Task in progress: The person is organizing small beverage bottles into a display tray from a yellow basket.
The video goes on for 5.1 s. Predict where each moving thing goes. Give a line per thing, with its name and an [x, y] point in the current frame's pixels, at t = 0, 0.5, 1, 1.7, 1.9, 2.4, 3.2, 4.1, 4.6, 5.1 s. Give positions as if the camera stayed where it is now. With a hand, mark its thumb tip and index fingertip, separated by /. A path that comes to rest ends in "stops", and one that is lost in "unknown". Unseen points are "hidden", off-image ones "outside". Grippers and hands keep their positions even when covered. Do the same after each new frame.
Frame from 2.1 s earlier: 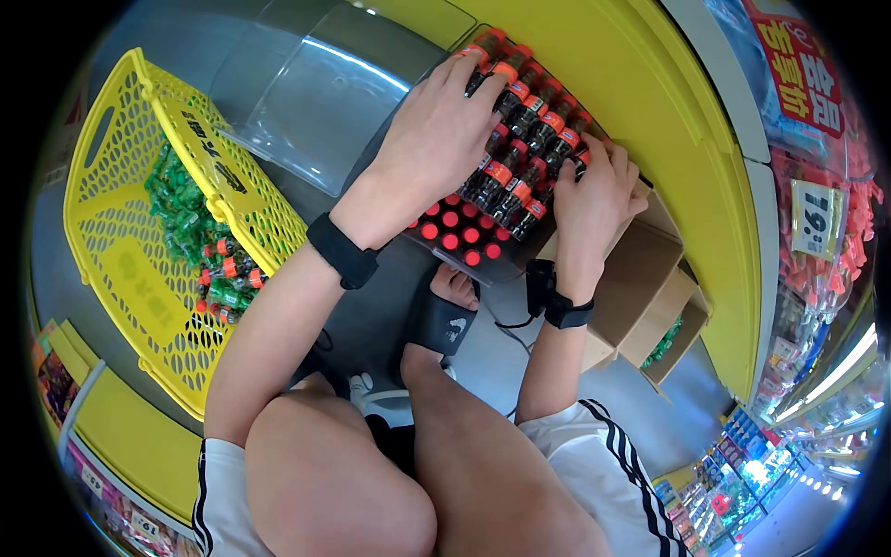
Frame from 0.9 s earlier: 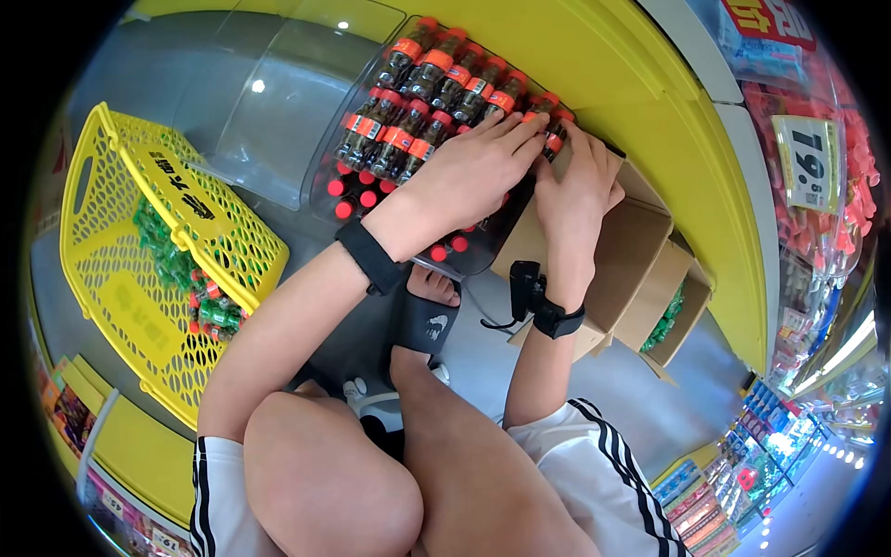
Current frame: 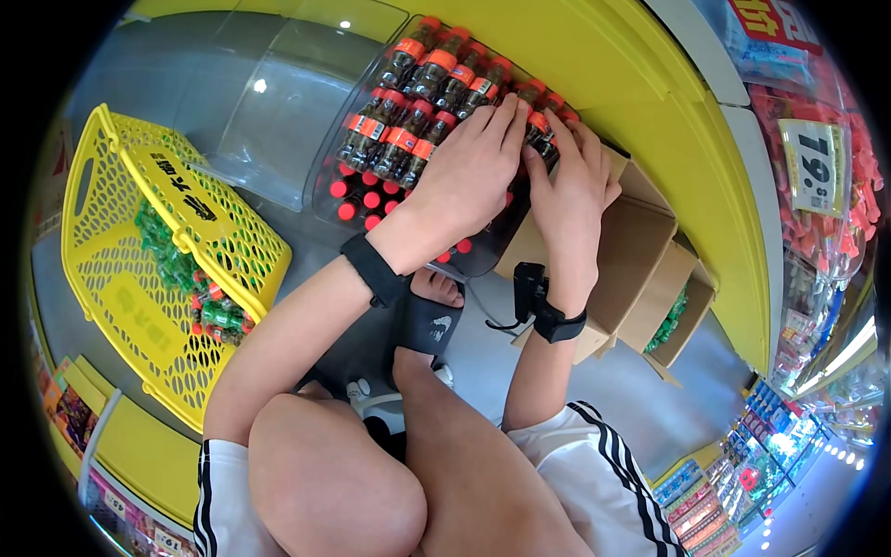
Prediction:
left hand: [490, 165]/[520, 103] [502, 157]/[513, 88] [490, 148]/[503, 87] [468, 146]/[492, 93] [461, 138]/[486, 84] [461, 125]/[470, 78] [478, 115]/[461, 70] [498, 137]/[510, 79] [525, 178]/[559, 138] [530, 178]/[563, 133]
right hand: [532, 151]/[553, 112] [508, 162]/[522, 111] [504, 159]/[517, 110] [501, 149]/[515, 94] [497, 149]/[498, 93] [495, 148]/[497, 94] [494, 147]/[498, 91] [518, 176]/[578, 120] [586, 223]/[641, 187] [570, 215]/[612, 164]

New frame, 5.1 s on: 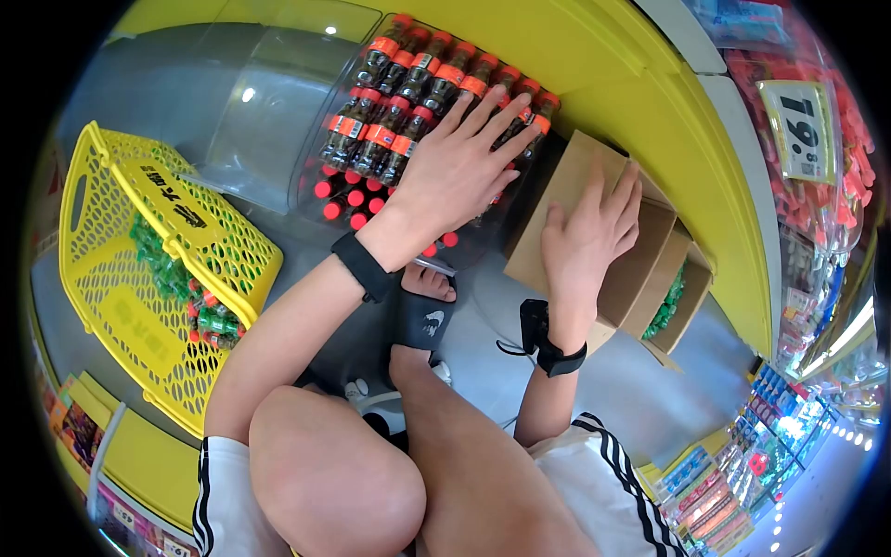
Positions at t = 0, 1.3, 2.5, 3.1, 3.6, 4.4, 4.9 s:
small cola bottle with red cap and orange label: hidden hidden [256, 298] [254, 305] [213, 308] [246, 324] [376, 249]
left hand: [514, 167]/[544, 120] [160, 294]/[152, 289] [238, 323]/[245, 299] [245, 340]/[244, 317] [206, 329]/[198, 320] [227, 338]/[213, 333] [347, 220]/[349, 194]
right hand: [557, 202]/[597, 148] [178, 319]/[160, 288] [264, 298]/[261, 276] [268, 298]/[260, 276] [226, 293]/[212, 272] [283, 325]/[267, 295] [382, 274]/[385, 224]

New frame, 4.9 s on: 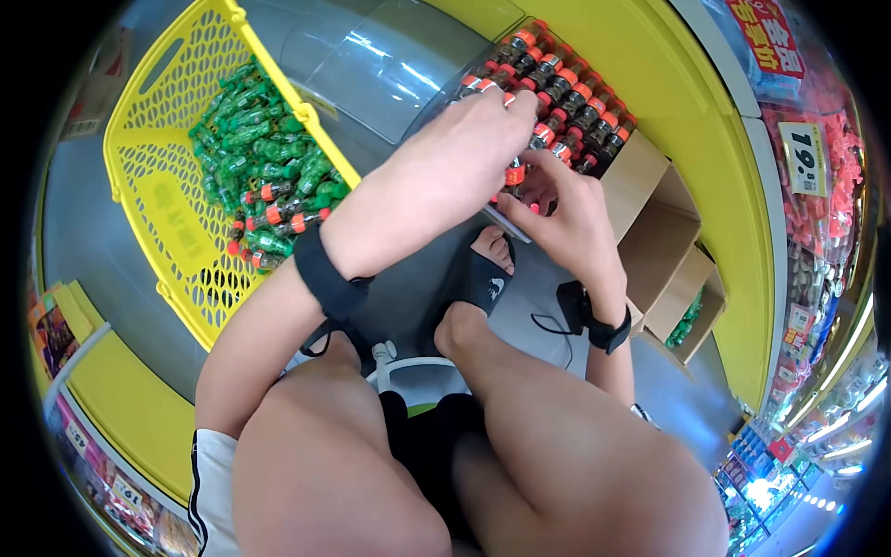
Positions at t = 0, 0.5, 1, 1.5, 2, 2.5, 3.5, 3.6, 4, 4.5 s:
small cola bottle with red cap and orange label: [515, 173] [575, 169] [578, 176] [584, 185] [587, 176] stops
left hand: [507, 138]/[518, 118] [540, 176]/[565, 141] [544, 210]/[567, 174] [561, 208]/[583, 174] [568, 202]/[591, 166] stops
right hand: [508, 198]/[518, 160] [556, 180]/[574, 176] [574, 188]/[584, 185] [580, 186]/[598, 174] [570, 211]/[594, 173] [578, 199]/[604, 163] [611, 248]/[666, 212] [617, 255]/[672, 218] [625, 249]/[684, 207] [603, 207]/[639, 162]

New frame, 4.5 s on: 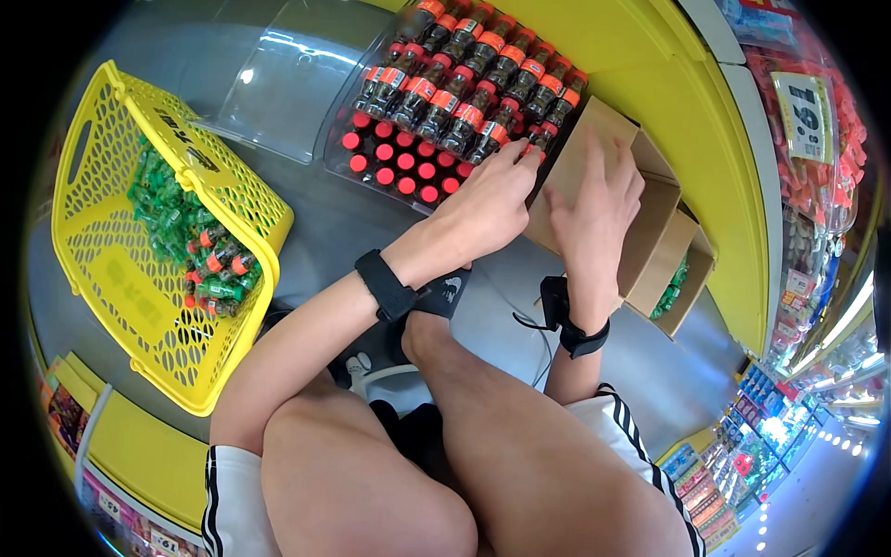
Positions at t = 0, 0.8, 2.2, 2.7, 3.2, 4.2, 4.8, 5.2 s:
small cola bottle with red cap and orange label: [493, 134] [493, 134] [493, 134] [493, 134] [493, 134] [503, 135] [517, 138] [521, 143]
open brown cardboard box: [618, 213] [619, 216] [630, 244] [631, 246] [628, 237] stops
left hand: [514, 186]/[531, 145] [514, 180]/[536, 143] [521, 182]/[537, 143] [521, 183]/[537, 144] [516, 184]/[537, 141] [471, 159]/[488, 114] [499, 172]/[517, 123] [513, 167]/[520, 121]
right hand: [556, 187]/[594, 129] [563, 181]/[595, 143] [617, 240]/[631, 204] [615, 236]/[624, 204] [588, 191]/[601, 153] [527, 169]/[545, 135] stops

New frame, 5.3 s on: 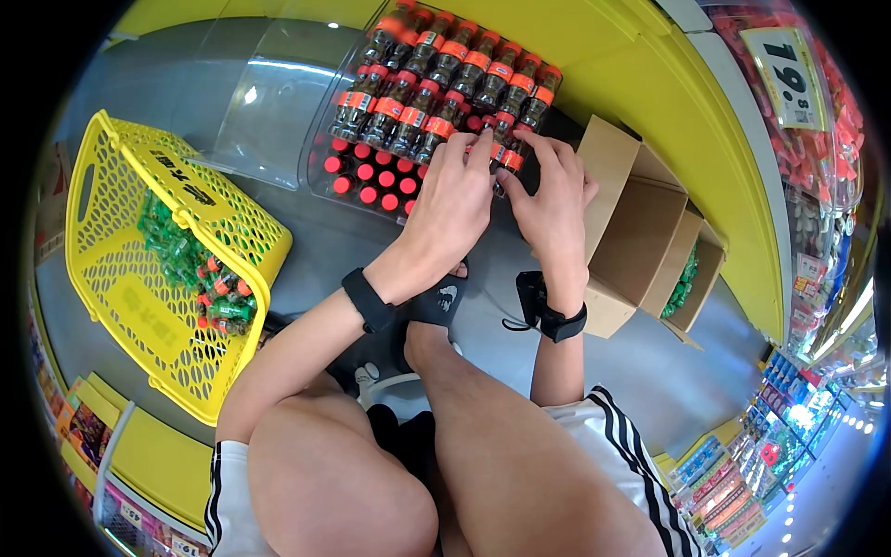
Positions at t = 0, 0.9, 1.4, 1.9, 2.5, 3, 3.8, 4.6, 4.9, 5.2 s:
small cola bottle with red cap and orange label: [510, 163] [510, 163] [509, 163] [508, 164] [509, 161] [485, 155] [494, 157] [494, 157] [494, 157] [511, 155]
small cola bottle with red cap and orange label: [493, 149] [493, 148] [494, 146] [491, 147] [493, 145] [462, 147] [475, 152] [475, 152] [475, 152] [494, 151]
left hand: [489, 172]/[488, 124] [468, 180]/[479, 130] [473, 172]/[482, 121] [466, 178]/[480, 131] [482, 170]/[484, 133] [465, 191]/[461, 170] [378, 219]/[375, 207] [418, 247]/[413, 240] [444, 235]/[453, 205] [462, 195]/[494, 155]
right hand: [505, 175]/[521, 133] [504, 175]/[522, 130] [506, 180]/[525, 140] [504, 175]/[527, 132] [506, 172]/[529, 135] [497, 167]/[520, 125] [505, 169]/[521, 142] [506, 162]/[520, 137] [507, 164]/[523, 135] [515, 158]/[529, 131]

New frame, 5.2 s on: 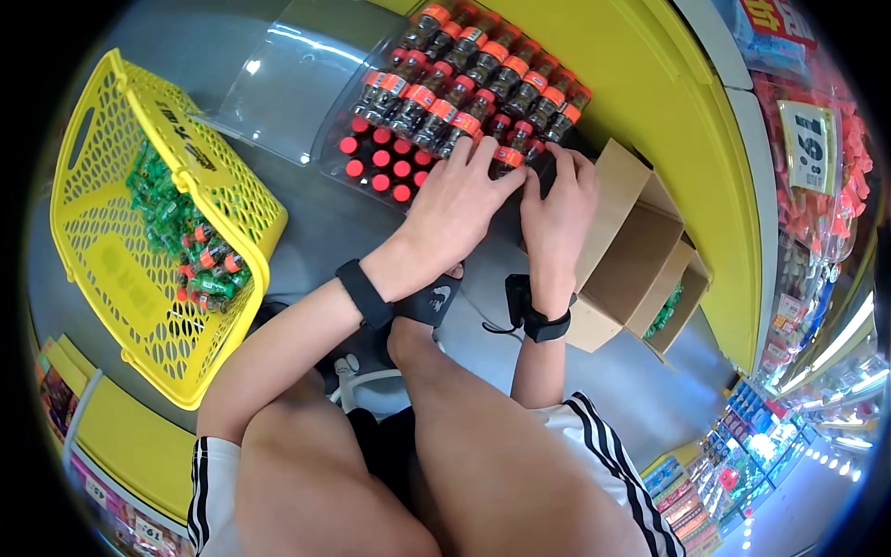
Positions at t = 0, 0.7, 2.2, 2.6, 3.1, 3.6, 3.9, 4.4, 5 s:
left hand: [474, 197]/[514, 163] [486, 186]/[501, 144] [490, 197]/[505, 150] [469, 203]/[467, 181] [274, 257]/[258, 243] [169, 285]/[163, 282] [175, 283]/[174, 278] [201, 267]/[200, 256] [203, 283]/[206, 282]
right hand: [531, 168]/[550, 144] [512, 195]/[532, 161] [502, 197]/[536, 149] [495, 205]/[528, 150] [290, 216]/[253, 184] [162, 260]/[143, 254] [176, 265]/[174, 258] [224, 263]/[226, 240] [234, 243]/[233, 235]

